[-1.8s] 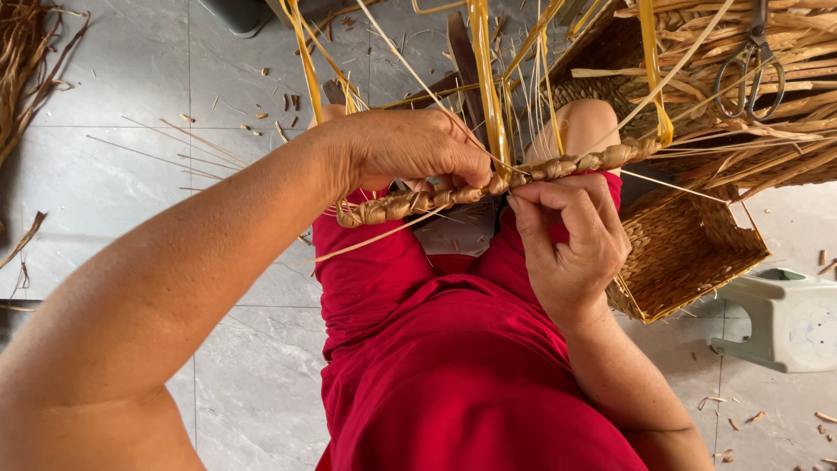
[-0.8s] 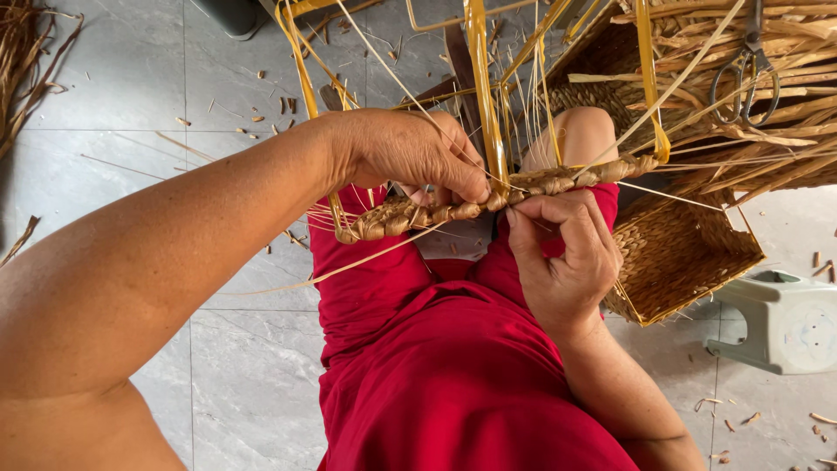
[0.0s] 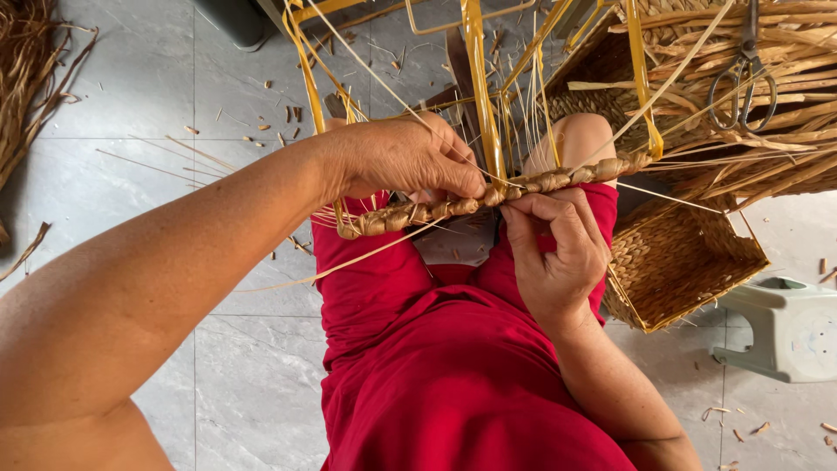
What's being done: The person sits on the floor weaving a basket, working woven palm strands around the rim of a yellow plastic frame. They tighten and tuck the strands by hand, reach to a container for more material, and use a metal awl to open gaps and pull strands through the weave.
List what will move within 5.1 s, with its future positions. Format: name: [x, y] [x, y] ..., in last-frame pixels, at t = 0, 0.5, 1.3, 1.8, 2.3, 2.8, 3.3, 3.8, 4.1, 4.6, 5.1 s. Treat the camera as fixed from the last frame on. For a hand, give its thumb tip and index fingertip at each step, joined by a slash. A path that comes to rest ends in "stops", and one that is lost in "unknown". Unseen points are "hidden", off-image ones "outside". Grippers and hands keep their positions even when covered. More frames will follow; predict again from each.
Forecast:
thin pale weaving strand: [362, 258] [361, 271] [372, 258] [363, 269] [353, 272] [336, 279] [327, 303] [324, 288] [320, 293] [331, 308] [329, 299]
left hand: [490, 193]/[479, 207] [494, 213]/[479, 229] [491, 196]/[491, 204] [492, 205]/[482, 216] [487, 204]/[485, 211] [496, 212]/[476, 220] [490, 219]/[477, 225] [499, 200]/[464, 214] [498, 197]/[474, 205] [507, 222]/[476, 224] [498, 202]/[479, 206]
right hand: [508, 202]/[522, 198] [513, 214]/[531, 213] [519, 208]/[530, 207] [511, 207]/[529, 211] [515, 213]/[528, 208] [516, 232]/[548, 215] [520, 215]/[513, 184] [506, 218]/[516, 181] [511, 218]/[520, 177] [514, 230]/[521, 193] [520, 232]/[521, 190]

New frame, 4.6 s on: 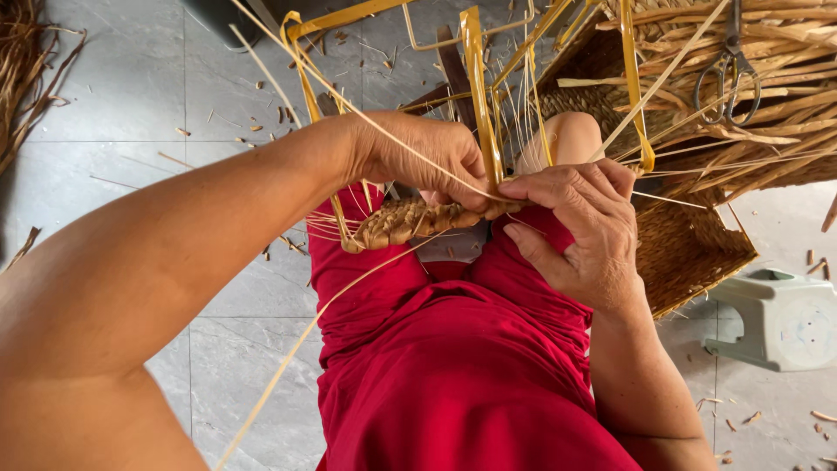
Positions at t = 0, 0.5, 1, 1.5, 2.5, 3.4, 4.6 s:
yellow basket frame with woven panel: [492, 173] [491, 167] [495, 175] [493, 167] [494, 160] stops
thin pale weaving strand: [327, 306] [324, 297] [332, 299] [329, 300] [329, 283] [337, 282] [512, 184]
left hand: [499, 218]/[469, 221] [490, 198]/[472, 203] [504, 213]/[483, 224] [482, 190]/[480, 198] [484, 185]/[474, 195] [491, 174]/[475, 177] [382, 243]/[378, 233]
right hand: [507, 225]/[513, 188] [512, 228]/[513, 185] [517, 227]/[519, 192] [517, 226]/[520, 188] [518, 214]/[521, 181] [512, 206]/[521, 173] [538, 156]/[538, 168]

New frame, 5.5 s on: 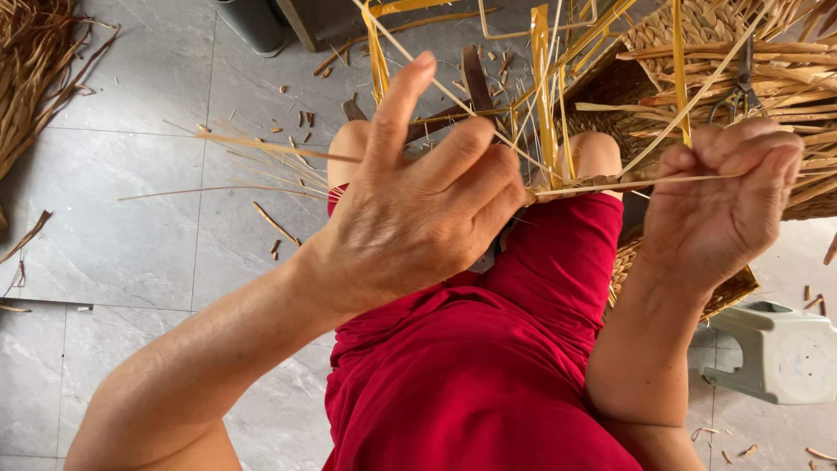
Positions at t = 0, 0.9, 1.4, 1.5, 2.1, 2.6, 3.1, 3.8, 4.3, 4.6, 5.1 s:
yellow basket frame with woven panel: [544, 157] [521, 152] [524, 153] [528, 160] [521, 138] [511, 156] [508, 156] [508, 151] [514, 149] [501, 146] [505, 152]
thin pale weaving strand: [628, 184] [593, 128] [525, 101] [524, 93] [521, 118] [517, 96] [528, 82] hidden hidden hidden hidden
left hand: [487, 177]/[485, 174] [437, 244]/[410, 224] [520, 123]/[523, 101] [505, 148]/[521, 140] [482, 148]/[480, 121] [451, 235]/[425, 185] [448, 157]/[441, 168] [474, 114]/[457, 111] [461, 117]/[457, 122] [441, 127]/[448, 132] [487, 130]/[487, 120]
right hand: [795, 149]/[739, 174] outside/[718, 30] outside/[540, 7] outside [495, 176]/[515, 179] [495, 160]/[501, 162] [494, 150]/[501, 150] [494, 136]/[494, 132] [593, 208]/[601, 183] [511, 173]/[528, 170] [544, 164]/[574, 137]

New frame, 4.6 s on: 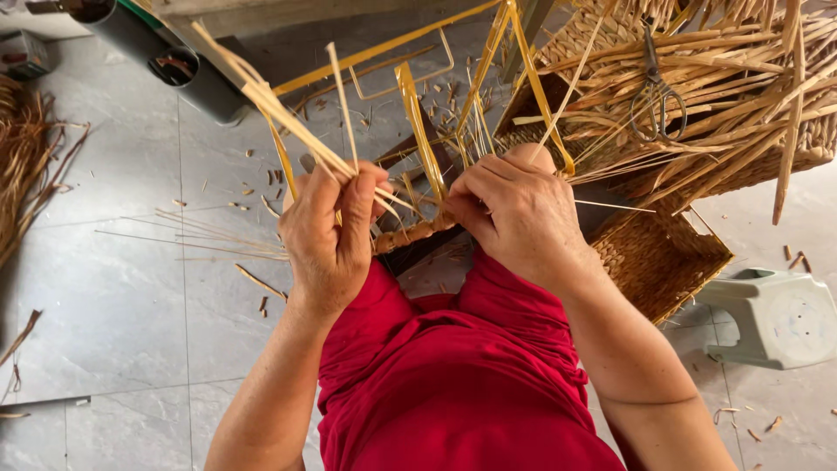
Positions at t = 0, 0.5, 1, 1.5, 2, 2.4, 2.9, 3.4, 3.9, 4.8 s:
yellow basket frame with woven panel: [432, 177] [439, 181] [437, 183] [445, 174] [441, 175] [423, 158] [423, 166] [411, 187] [429, 223] [436, 208]
left hand: [367, 172]/[376, 174] [417, 164]/[417, 155] [439, 177]/[414, 188] [451, 186]/[446, 186] [470, 204]/[464, 203] [477, 181]/[479, 188] [509, 204]/[501, 191] [472, 224]/[462, 229] [360, 106]/[374, 121] [292, 42]/[246, 26]
right hand: [452, 198]/[466, 192] [478, 184]/[498, 156] [501, 165]/[511, 162] [533, 165]/[537, 156] [559, 141]/[567, 139] [540, 124]/[541, 112] [565, 229]/[558, 222] [528, 245]/[556, 231] [544, 235]/[578, 223] [725, 327]/[764, 254]

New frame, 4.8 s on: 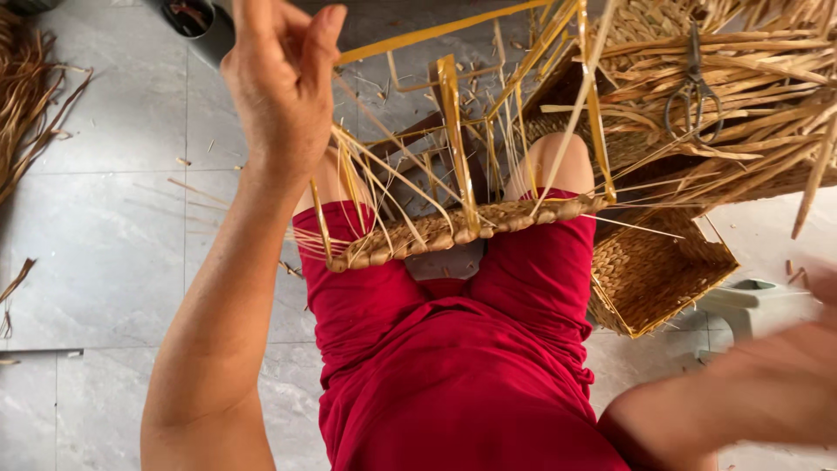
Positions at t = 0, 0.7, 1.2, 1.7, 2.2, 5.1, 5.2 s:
yellow basket frame with woven panel: [464, 190] [460, 190] [479, 203] [464, 202] [457, 155] [510, 164] [498, 156]
left hand: outside [443, 278]/[441, 258] [468, 273]/[458, 252] [443, 271]/[441, 257] [419, 214]/[422, 195] unknown
right hand: [769, 337]/[819, 267] [487, 226]/[499, 208] [536, 224]/[542, 219] [504, 211]/[508, 187] [487, 157]/[492, 157] [639, 137]/[657, 84] [617, 131]/[633, 81]

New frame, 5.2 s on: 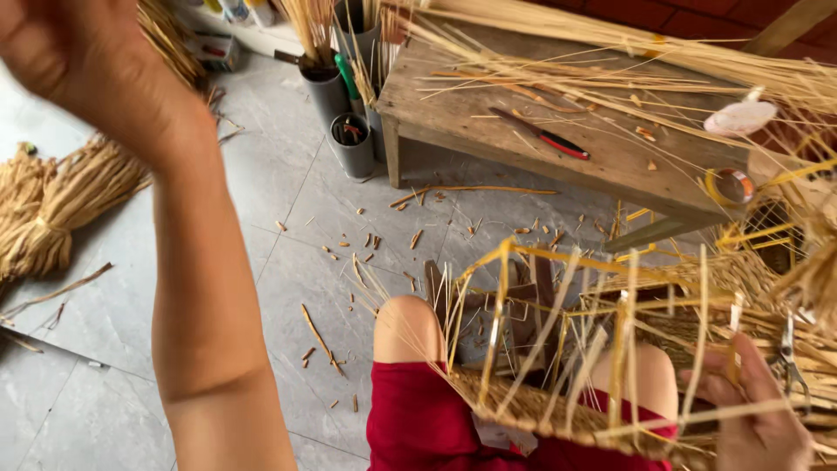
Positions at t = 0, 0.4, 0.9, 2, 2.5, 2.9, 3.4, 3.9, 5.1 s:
yellow basket frame with woven panel: [602, 373] [607, 410] [607, 410] [586, 382] [580, 383] [575, 369] [586, 370] [573, 380] [576, 387]
thin pale weaving strand: hidden [464, 319] outside outside outside outside outside outside outside
left hand: outside [266, 316]/[234, 324] outside/[574, 468] [623, 428]/[642, 412] [643, 430]/[637, 415] [650, 426]/[647, 404] [657, 426]/[654, 405] [630, 436]/[645, 420] [630, 417]/[635, 418]
right hand: [711, 382]/[733, 342] [779, 463]/[782, 425] outside outside/[704, 467] outside/[693, 453] outside/[717, 466] outside outside outside

